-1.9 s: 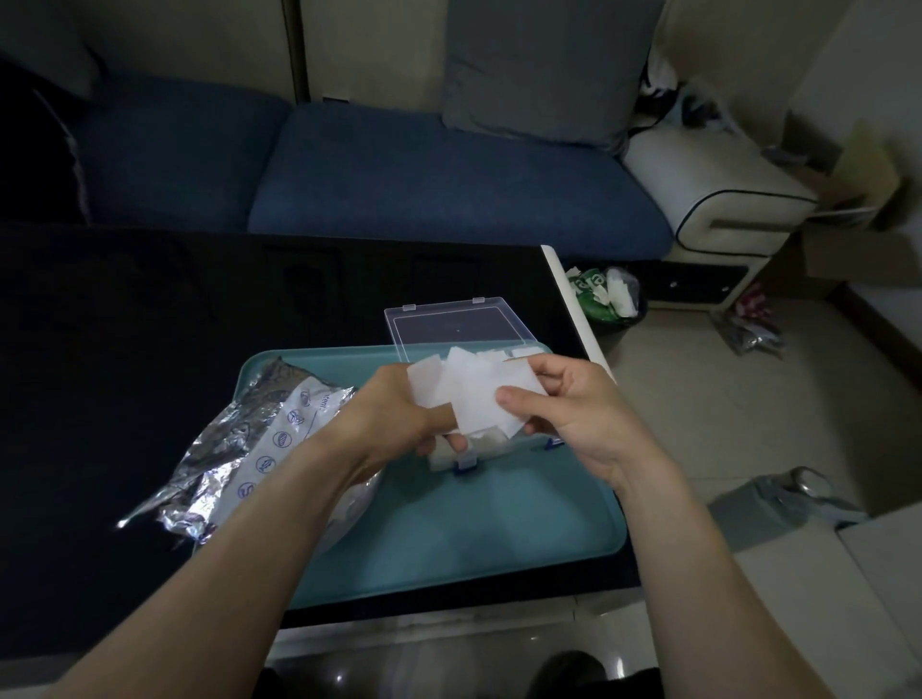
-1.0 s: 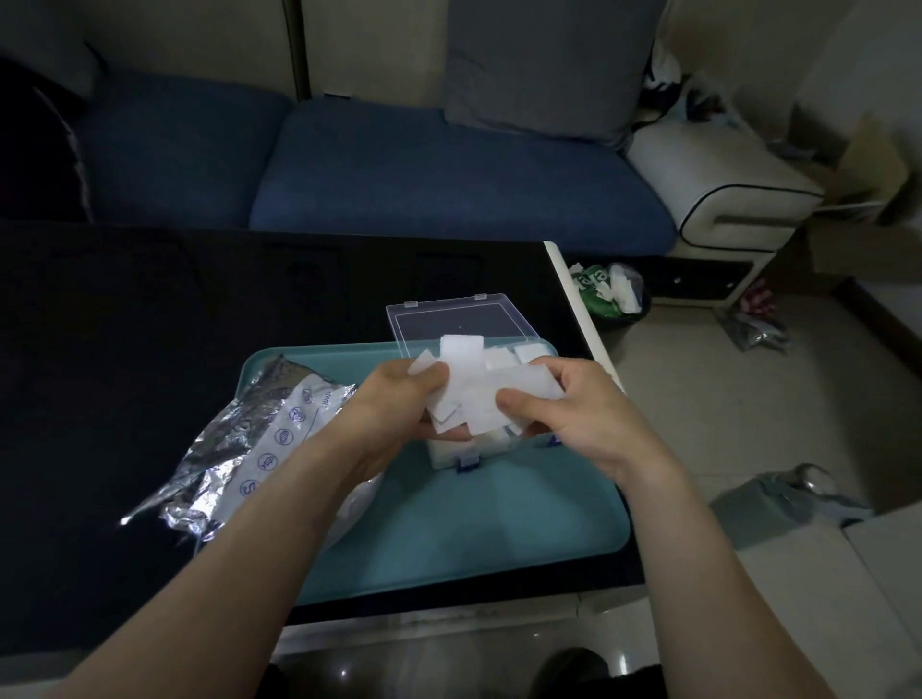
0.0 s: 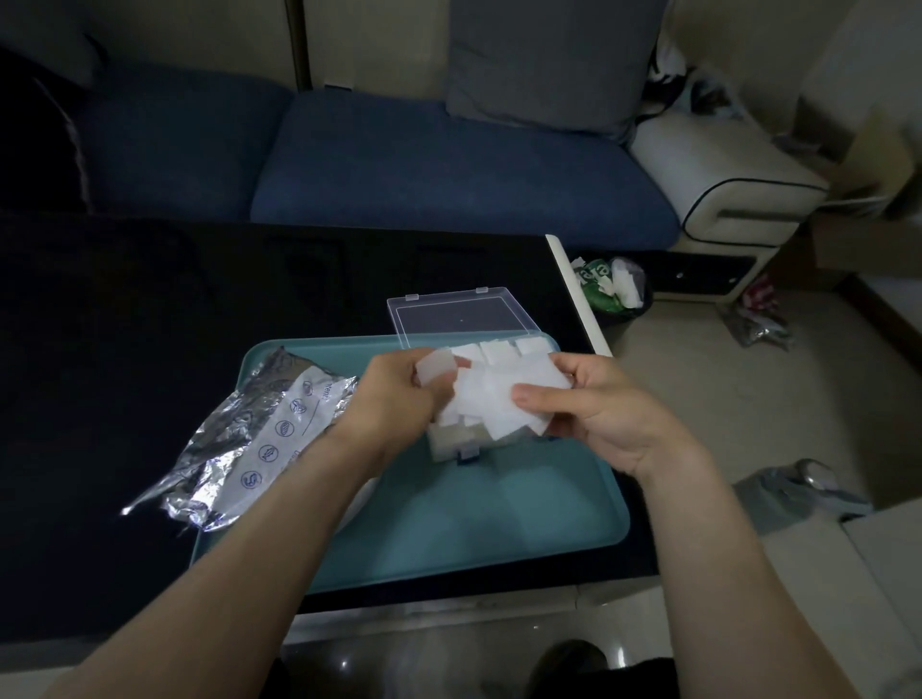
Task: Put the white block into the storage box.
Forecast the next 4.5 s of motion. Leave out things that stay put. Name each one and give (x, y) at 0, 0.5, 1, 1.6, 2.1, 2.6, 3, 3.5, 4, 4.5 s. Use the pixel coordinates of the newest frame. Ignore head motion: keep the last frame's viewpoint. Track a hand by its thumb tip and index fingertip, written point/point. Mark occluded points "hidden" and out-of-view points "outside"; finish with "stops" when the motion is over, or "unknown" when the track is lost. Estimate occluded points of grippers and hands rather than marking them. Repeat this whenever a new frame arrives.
stack of white cotton pads: (494, 392) (503, 395) (484, 429) (500, 367) (484, 419) (472, 422) (466, 418) (478, 423) (473, 399) (457, 423)
left hand: (453, 380)/(466, 376) (448, 363)/(470, 380) (514, 380)/(532, 455) (500, 404)/(522, 423) (508, 384)/(531, 403) (513, 409)/(532, 403) (509, 410)/(521, 396) (502, 477)/(523, 451) (494, 406)/(523, 400) (502, 391)/(507, 383)
right hand: (512, 399)/(506, 372) (509, 403)/(516, 385) (489, 440)/(492, 401) (558, 325)/(554, 314) (489, 376)/(491, 365) (457, 487)/(456, 330) (440, 461)/(451, 349) (487, 403)/(474, 376) (535, 328)/(534, 327) (446, 479)/(443, 338)

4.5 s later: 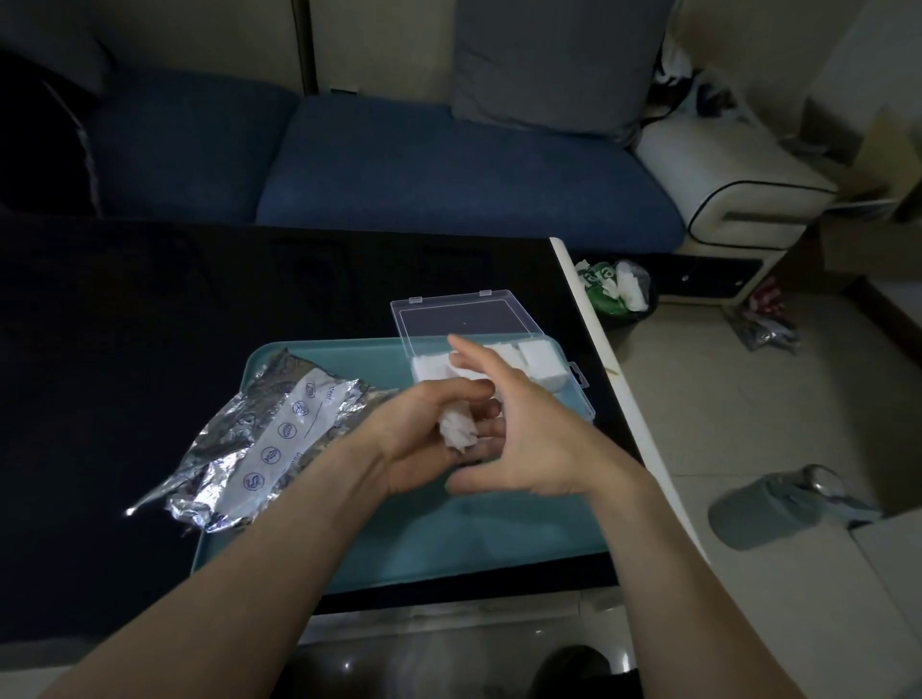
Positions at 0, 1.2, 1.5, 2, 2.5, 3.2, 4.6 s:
stack of white cotton pads: (458, 427) (463, 428) (463, 419) (486, 396) (493, 403) (477, 419) (484, 417)
silver foil bag: (261, 444) (261, 444) (261, 444) (261, 444) (261, 444) (261, 449) (290, 476)
left hand: (504, 395)/(509, 387) (505, 416)/(509, 393) (509, 417)/(506, 407) (491, 341)/(527, 394) (439, 396)/(432, 403) (389, 367)/(392, 381) (307, 421)/(316, 417)
right hand: (447, 483)/(445, 341) (443, 467)/(444, 374) (450, 462)/(456, 392) (491, 395)/(489, 383) (506, 389)/(498, 371) (498, 406)/(485, 417) (321, 479)/(353, 448)

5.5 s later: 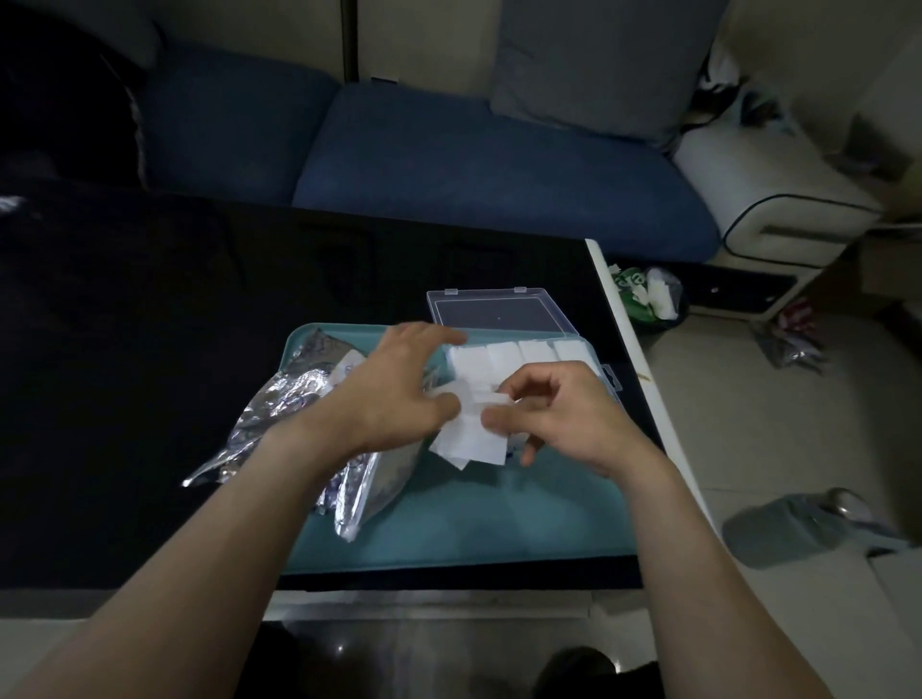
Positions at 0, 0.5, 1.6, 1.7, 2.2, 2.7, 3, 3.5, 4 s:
stack of white cotton pads: (471, 425) (520, 377) (528, 380) (527, 377) (527, 378) (526, 392) (524, 382) (525, 378) (553, 369)
left hand: (455, 397)/(465, 333) (524, 376)/(522, 367) (520, 373)/(513, 369) (520, 377)/(526, 375) (518, 396)/(515, 378) (524, 375)/(530, 390) (504, 363)/(506, 374) (513, 350)/(534, 370) (500, 345)/(519, 374)
right hand: (480, 419)/(497, 407) (536, 395)/(556, 366) (570, 355)/(565, 365) (579, 345)/(574, 355) (616, 327)/(612, 334) (542, 381)/(556, 363) (568, 381)/(576, 368) (527, 380)/(550, 347) (587, 366)/(604, 355)

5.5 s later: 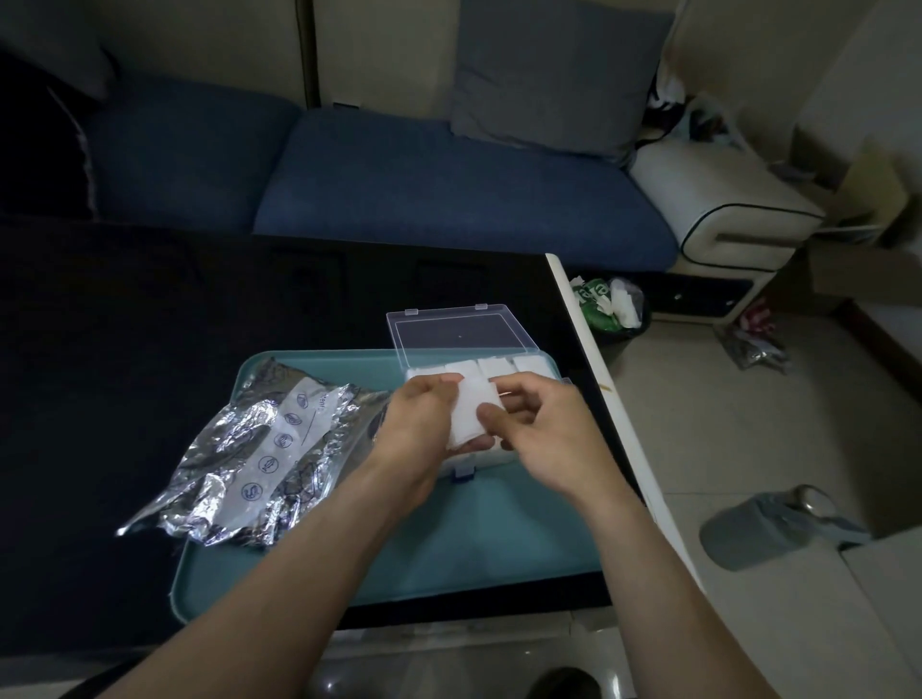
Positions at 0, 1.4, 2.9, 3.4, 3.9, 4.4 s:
stack of white cotton pads: (473, 408) (457, 443) (481, 419) (473, 432) (471, 432) (483, 429)
left hand: (451, 386)/(465, 381) (500, 429)/(508, 424) (436, 452)/(451, 432) (429, 435)/(451, 418) (385, 401)/(382, 401) (329, 407)/(314, 403)
right hand: (476, 410)/(477, 387) (444, 483)/(439, 387) (490, 403)/(486, 383) (476, 425)/(471, 409) (481, 430)/(475, 423) (384, 444)/(375, 436)

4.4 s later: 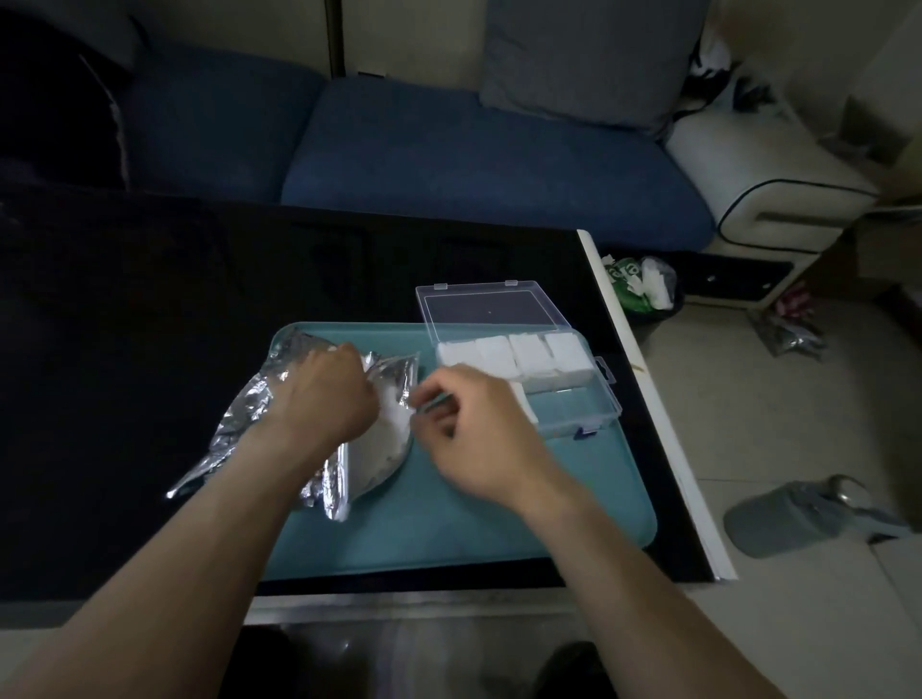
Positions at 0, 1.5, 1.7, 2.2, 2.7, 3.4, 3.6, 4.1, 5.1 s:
stack of white cotton pads: hidden (387, 428) (420, 399) (465, 371) (498, 401) (489, 389) (491, 392) (493, 387) (495, 371)
silver foil bag: (310, 429) (309, 447) (307, 446) (285, 424) stops
left hand: (362, 378)/(346, 374) (338, 399)/(347, 391) (352, 398)/(348, 386) (481, 373)/(469, 354) (479, 410)/(495, 377) (473, 394)/(483, 376) (466, 387)/(485, 372) (478, 351)/(496, 373) (464, 389)/(475, 362)
right hand: (418, 415)/(409, 407) (378, 436)/(396, 425) (431, 397)/(448, 387) (478, 370)/(488, 349) (525, 358)/(528, 347) (511, 381)/(506, 358) (506, 398)/(515, 343) (491, 389)/(516, 362) (517, 365)/(525, 352)

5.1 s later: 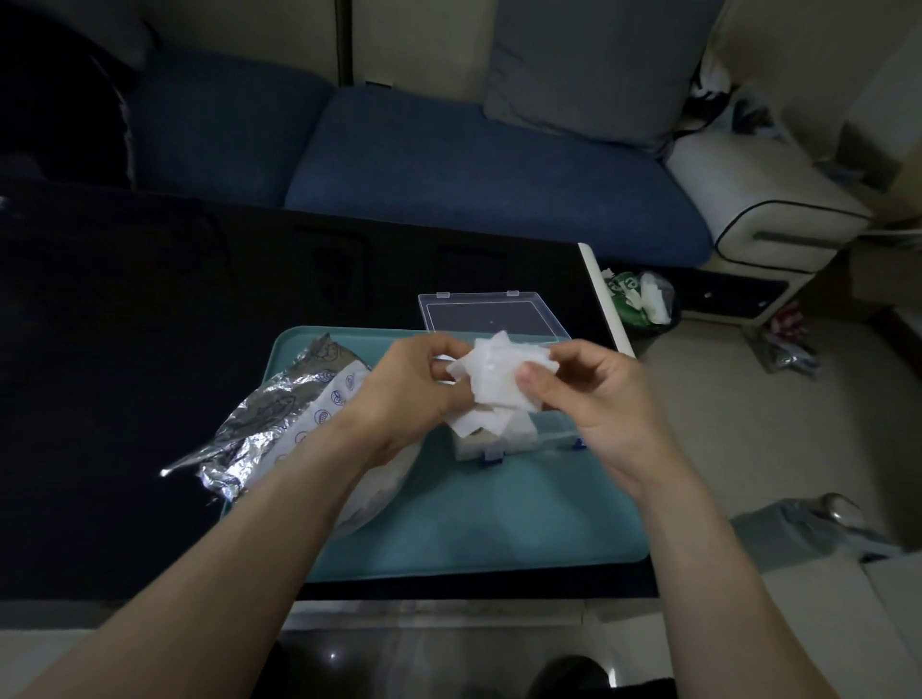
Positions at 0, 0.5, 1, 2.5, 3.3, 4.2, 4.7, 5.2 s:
stack of white cotton pads: (498, 380) (528, 375) (511, 405) (515, 407) (499, 405) (488, 429) (472, 429) (452, 355)
left hand: (467, 397)/(478, 371) (478, 394)/(476, 380) (480, 391)/(490, 398) (490, 402)/(507, 399) (500, 390)/(511, 389) (530, 389)/(557, 383) (523, 402)/(541, 397) (475, 364)/(474, 354)
right hand: (521, 375)/(529, 363) (565, 354)/(566, 327) (543, 406)/(537, 371) (551, 388)/(559, 353) (519, 387)/(532, 371) (500, 396)/(496, 351) (467, 473)/(488, 351) (459, 455)/(493, 342)

